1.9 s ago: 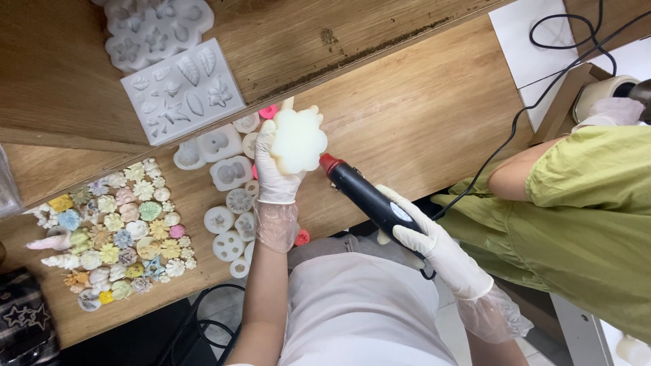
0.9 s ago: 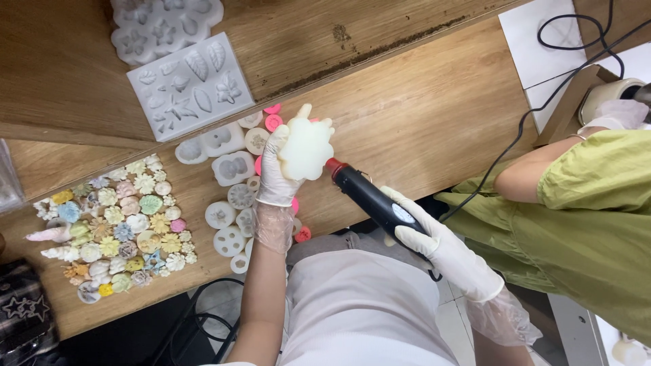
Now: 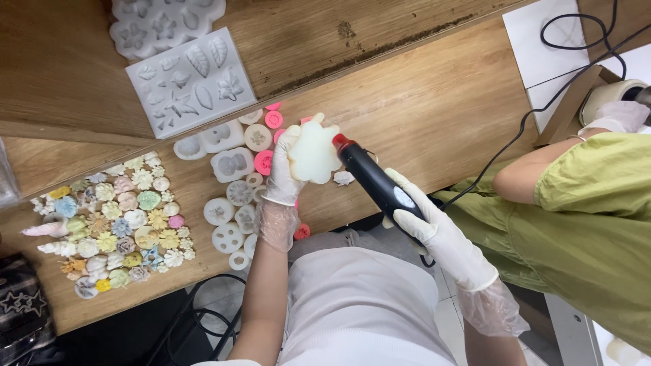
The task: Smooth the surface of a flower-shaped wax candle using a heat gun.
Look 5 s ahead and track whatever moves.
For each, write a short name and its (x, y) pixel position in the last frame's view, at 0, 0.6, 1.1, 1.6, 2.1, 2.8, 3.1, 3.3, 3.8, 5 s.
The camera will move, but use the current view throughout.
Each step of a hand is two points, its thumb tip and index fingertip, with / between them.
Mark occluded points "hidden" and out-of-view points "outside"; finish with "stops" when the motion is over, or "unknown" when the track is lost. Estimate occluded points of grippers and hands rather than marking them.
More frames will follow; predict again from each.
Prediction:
white flower-shaped wax candle: (314, 154) (318, 158) (312, 161) (311, 158) (305, 159) (296, 156) (300, 157) (300, 159) (317, 172) (299, 189)
black heat gun with red nozzle: (381, 189) (364, 204) (349, 195) (343, 212) (338, 204) (320, 221) (306, 227) (332, 221) (321, 235) (418, 113)
left hand: (293, 129)/(320, 115) (290, 128)/(328, 119) (291, 131)/(323, 119) (281, 130)/(321, 118) (282, 136)/(312, 119) (267, 140)/(293, 120) (270, 142)/(296, 121) (268, 145)/(296, 122) (290, 152)/(311, 138) (274, 179)/(292, 155)
right hand: (398, 214)/(396, 175) (391, 233)/(377, 186) (385, 214)/(381, 163) (383, 228)/(369, 177) (375, 218)/(368, 166) (381, 229)/(363, 175) (382, 222)/(362, 169) (393, 226)/(379, 180) (383, 203)/(366, 157) (425, 127)/(412, 105)

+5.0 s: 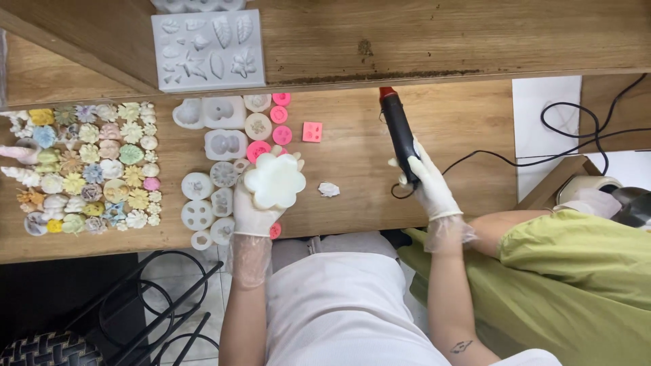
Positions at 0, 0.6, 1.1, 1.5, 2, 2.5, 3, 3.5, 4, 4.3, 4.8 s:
white flower-shaped wax candle: (275, 181) (265, 187) (268, 174) (283, 166) (297, 177) (287, 152) (295, 146) (298, 143) (294, 138) (300, 141) (302, 143)
black heat gun with red nozzle: (401, 138) (393, 136) (373, 127) stops
small crumpled white tissue: (329, 189) (329, 189) (329, 190) (334, 177) (306, 188) (311, 184) (289, 185) (297, 158) (304, 163) (305, 154) (306, 162)
left hand: (254, 164)/(279, 147) (243, 171)/(266, 157) (249, 157)/(276, 142) (263, 145)/(295, 133) (277, 145)/(322, 149) (254, 121)/(302, 113) (256, 125)/(297, 107) (262, 122)/(297, 100) (253, 115)/(295, 95) (262, 122)/(302, 97) (261, 120)/(304, 100)
right hand: (409, 158)/(404, 136) (404, 155)/(402, 154) (332, 186)/(350, 177) (342, 175)/(348, 172) (321, 198)/(314, 186) (328, 185)/(329, 174) (299, 187)/(303, 180) (311, 165)/(312, 157) (323, 166)/(329, 150) (318, 158)/(323, 149) (317, 165)/(324, 158)

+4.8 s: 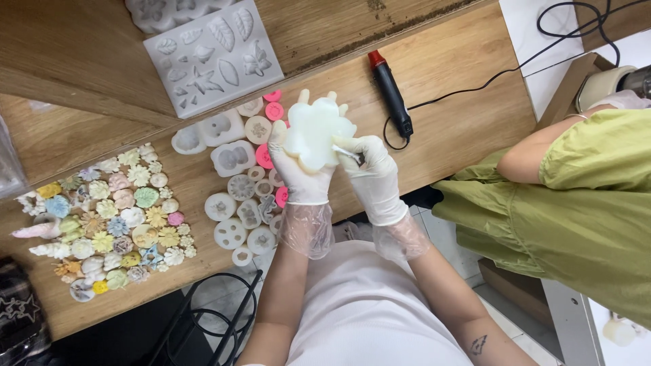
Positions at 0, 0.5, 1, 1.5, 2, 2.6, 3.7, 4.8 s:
white flower-shaped wax candle: (318, 134) (327, 137) (331, 135) (337, 140) (339, 149) (343, 160) (349, 164) (337, 145)
small crumpled white tissue: (343, 149) (376, 133) (347, 139) (373, 117) (363, 132) (352, 156) (391, 122) (389, 152)
left hand: (274, 124)/(307, 91) (290, 122)/(317, 92) (298, 115)/(336, 93) (306, 118)/(339, 97) (313, 121)/(353, 113) (328, 127)/(366, 129) (324, 128)/(368, 121) (313, 140)/(333, 120)
right hand: (339, 152)/(345, 143) (371, 133)/(373, 125) (343, 141)/(345, 137) (367, 114)/(372, 110) (357, 132)/(362, 127) (348, 158)/(349, 154) (386, 124)/(391, 120) (384, 154)/(392, 154)

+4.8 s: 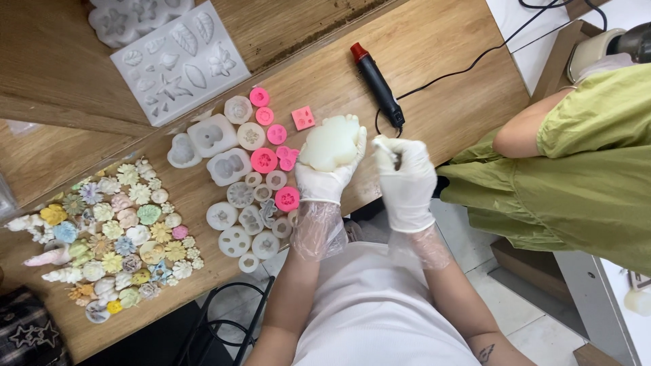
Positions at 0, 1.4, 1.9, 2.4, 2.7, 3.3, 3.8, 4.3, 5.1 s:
white flower-shaped wax candle: (331, 143) (337, 144) (337, 138) (340, 141) (337, 139) (336, 142) (341, 145) (345, 147) (342, 141)
small crumpled white tissue: (380, 145) (362, 138) (365, 140) (368, 140) (368, 144) (366, 152) (367, 148) (396, 138) (382, 144)
left hand: (306, 141)/(323, 119) (362, 148)/(354, 122) (313, 131)/(341, 106) (319, 135)/(341, 110) (307, 132)/(332, 104) (302, 133)/(326, 104) (308, 131)/(333, 105) stops
right hand: (376, 148)/(384, 147) (362, 141)/(365, 137) (361, 155)/(370, 135) (370, 144)/(370, 139) (377, 143)/(368, 145) (366, 151)/(365, 156) (374, 144)/(381, 147) (393, 138)/(392, 142) (385, 132)/(376, 144)

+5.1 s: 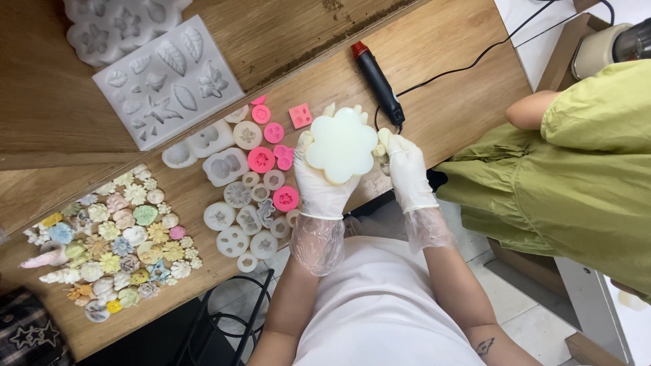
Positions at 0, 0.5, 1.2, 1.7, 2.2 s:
white flower-shaped wax candle: (341, 145) (327, 143) (313, 136) (311, 136) (315, 146)
small crumpled white tissue: (381, 145) (355, 145) (343, 135) (354, 128) (375, 105)
left hand: (307, 135)/(330, 107) (292, 133)/(317, 105) (274, 132)/(300, 98) (271, 139)/(291, 101) (273, 150)/(288, 105)
right hand: (385, 133)/(376, 145) (354, 144)/(360, 148) (343, 134)/(344, 141) (351, 108)/(354, 128) (370, 82)/(383, 105)

